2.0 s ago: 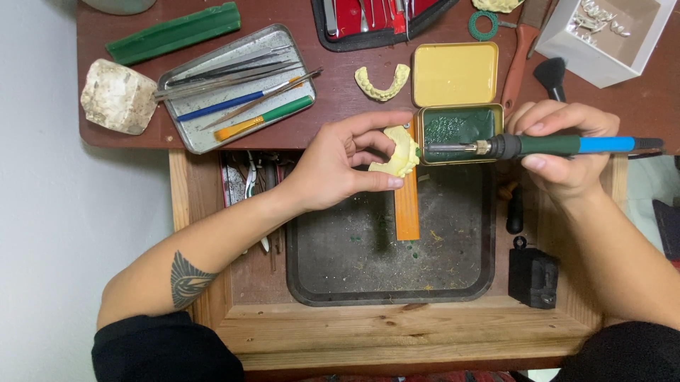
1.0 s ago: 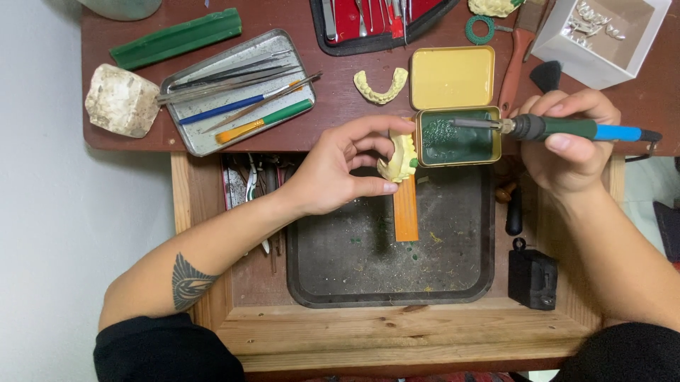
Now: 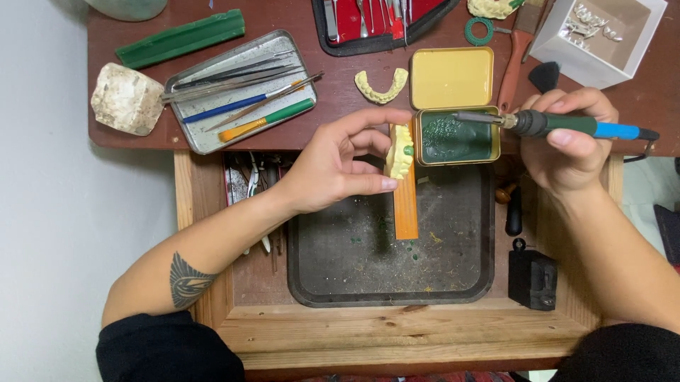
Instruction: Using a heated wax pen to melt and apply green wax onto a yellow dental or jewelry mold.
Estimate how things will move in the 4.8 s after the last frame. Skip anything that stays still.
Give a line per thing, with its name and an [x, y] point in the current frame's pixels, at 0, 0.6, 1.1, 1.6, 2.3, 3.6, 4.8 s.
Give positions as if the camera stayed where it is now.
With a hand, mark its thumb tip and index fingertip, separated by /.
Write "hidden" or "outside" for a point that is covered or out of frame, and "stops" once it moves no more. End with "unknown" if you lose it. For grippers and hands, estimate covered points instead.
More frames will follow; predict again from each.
yellow dental mold with green wax tooth: [401, 153] [534, 308] [582, 325] [490, 220] [425, 179] [401, 153] [402, 155]
left hand: [397, 187]/[408, 120] outside/[544, 266] outside/[583, 281] [472, 275]/[498, 191] [417, 216]/[431, 158] [404, 175]/[402, 140] [403, 180]/[402, 128]
right hand: [554, 134]/[554, 114] [553, 132]/[554, 111] [550, 134]/[551, 111] [549, 134]/[550, 113] [544, 134]/[547, 113] [526, 128]/[541, 119] [528, 123]/[541, 117]

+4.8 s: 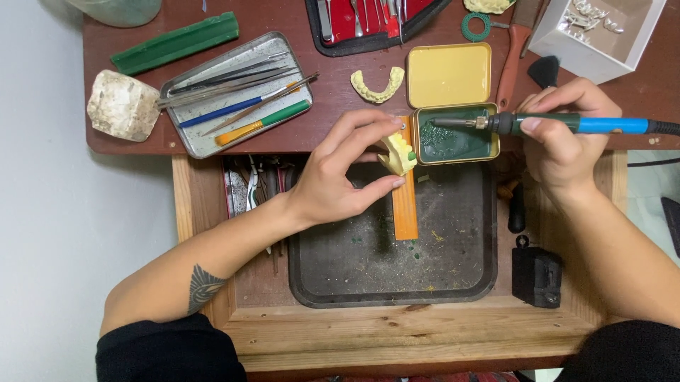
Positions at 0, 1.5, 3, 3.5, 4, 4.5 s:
green and blue heated wax pen: [544, 124] [550, 131] [533, 144] stops
left hand: [401, 180]/[398, 127] [401, 185]/[400, 141] stops
right hand: [528, 119]/[541, 113] [542, 128]/[549, 118] [523, 154]/[526, 131] stops

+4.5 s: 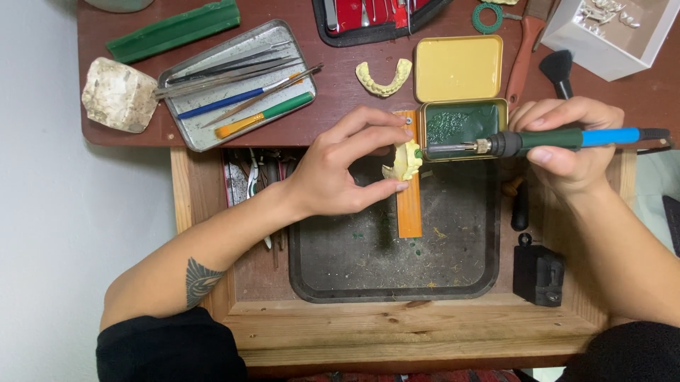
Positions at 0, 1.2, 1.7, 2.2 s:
green and blue heated wax pen: [544, 141] [559, 128] stops
right hand: [531, 152]/[537, 127] [542, 121]/[558, 114] [548, 118]/[560, 114] [548, 115]/[560, 111]

